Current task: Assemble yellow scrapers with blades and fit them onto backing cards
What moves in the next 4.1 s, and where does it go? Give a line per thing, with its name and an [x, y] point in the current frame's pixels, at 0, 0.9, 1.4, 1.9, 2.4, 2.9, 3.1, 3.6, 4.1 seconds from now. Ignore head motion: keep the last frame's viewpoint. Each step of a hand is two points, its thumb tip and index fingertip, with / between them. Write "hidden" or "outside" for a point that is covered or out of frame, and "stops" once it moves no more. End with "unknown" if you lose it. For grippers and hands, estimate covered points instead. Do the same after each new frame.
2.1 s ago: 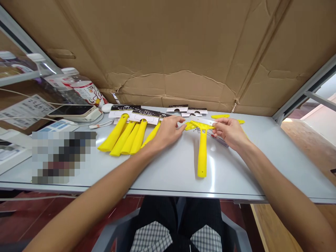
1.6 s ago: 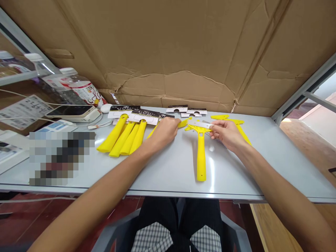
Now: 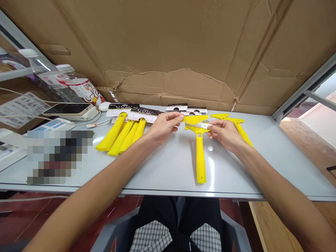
yellow clamp plate: [194, 119] [198, 126] stops
left hand: [189, 116]/[185, 120] [193, 123]/[188, 124] [192, 124]/[188, 125] [189, 120]/[189, 120] [188, 121]/[189, 120] [189, 121]/[188, 119] [189, 121]/[189, 119] [189, 123]/[191, 126] [189, 125]/[190, 128]
right hand: [204, 128]/[208, 126] [205, 129]/[209, 123] [205, 121]/[206, 126] [206, 121]/[207, 125] [205, 122]/[207, 124] [203, 126]/[206, 121] stops

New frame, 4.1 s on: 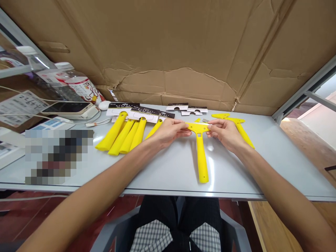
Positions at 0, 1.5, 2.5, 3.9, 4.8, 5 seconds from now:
yellow scraper handle: [201, 150] [195, 146] [195, 149] [202, 159] stops
metal scraper blade: hidden [195, 120] [196, 122] [194, 128] stops
yellow clamp plate: [199, 127] [195, 124] [196, 126] [198, 134] stops
left hand: [190, 125]/[191, 128] [184, 121]/[185, 124] [186, 124]/[187, 126] [195, 132]/[197, 135] stops
right hand: [205, 126]/[207, 124] [215, 130]/[211, 133] [210, 132]/[209, 135] [205, 133]/[193, 134] stops

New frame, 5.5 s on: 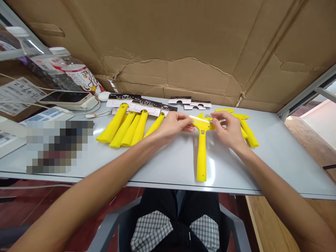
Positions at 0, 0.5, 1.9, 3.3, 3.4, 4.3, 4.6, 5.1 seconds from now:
yellow scraper handle: [202, 148] [198, 145] [183, 135] [189, 134] [189, 134] [184, 133] [181, 138] [181, 138]
metal scraper blade: [201, 119] [201, 118] [199, 114] [205, 116] [206, 117] [202, 117] [203, 111] [201, 112]
yellow clamp plate: [202, 125] [201, 123] [198, 119] [202, 122] [203, 123] [200, 121] [200, 115] [199, 117]
left hand: [194, 120]/[196, 124] [193, 117]/[194, 117] [192, 129]/[195, 121] [197, 132]/[201, 119] [197, 133]/[201, 119] [193, 129]/[196, 121] [199, 127]/[196, 130] [197, 128]/[191, 129]
right hand: [214, 119]/[209, 116] [206, 125]/[208, 127] [209, 113]/[207, 121] [203, 123]/[205, 118] [203, 122]/[205, 118] [208, 114]/[206, 117] [210, 115]/[208, 115] [210, 120]/[206, 119]

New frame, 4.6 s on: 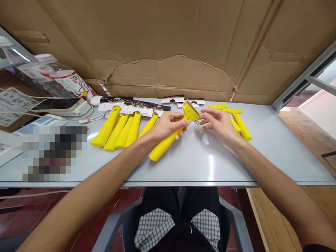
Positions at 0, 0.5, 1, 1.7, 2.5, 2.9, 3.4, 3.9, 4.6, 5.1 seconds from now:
metal scraper blade: [193, 108] [191, 109] [192, 110] [192, 111] [189, 106] [189, 107] [190, 107] [189, 107] [186, 106] [183, 106]
left hand: [190, 124]/[188, 127] [188, 125]/[183, 126] [189, 125]/[181, 129] [190, 126]/[185, 128] [185, 121]/[181, 124] stops
right hand: [201, 112]/[200, 111] [200, 116]/[197, 116] [208, 107]/[206, 111] [201, 116]/[200, 116] [206, 120]/[202, 121] [203, 118]/[200, 123] [198, 119]/[199, 122] [200, 117]/[199, 121] [202, 111]/[198, 112] [195, 115]/[191, 114]

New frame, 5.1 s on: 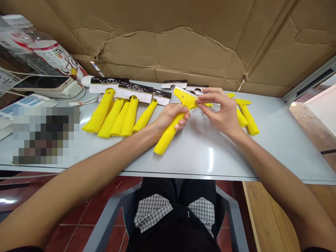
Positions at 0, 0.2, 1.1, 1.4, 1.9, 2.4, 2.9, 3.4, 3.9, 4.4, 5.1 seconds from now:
small purple-handled screwdriver: hidden hidden hidden hidden [225, 117] [218, 108] [217, 109] [217, 109] [217, 109] [216, 107] [215, 101]
right hand: [199, 103]/[196, 102] [199, 103]/[198, 99] [203, 105]/[197, 97] [207, 100]/[202, 96] [220, 118]/[219, 116] [220, 112]/[214, 111] [220, 114]/[213, 112] [217, 113]/[214, 114] [218, 112]/[213, 113] [212, 107]/[205, 108] [213, 101]/[210, 98]

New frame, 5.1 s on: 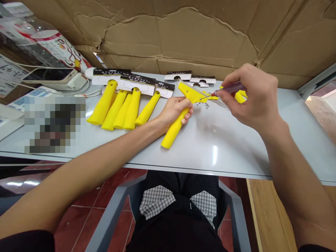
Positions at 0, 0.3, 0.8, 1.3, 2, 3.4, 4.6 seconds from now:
right hand: [220, 91]/[216, 88] [222, 92]/[220, 91] [223, 94]/[224, 93] [222, 94]/[224, 94] [222, 96]/[222, 93] [221, 90]/[222, 94] [223, 98]/[225, 96]

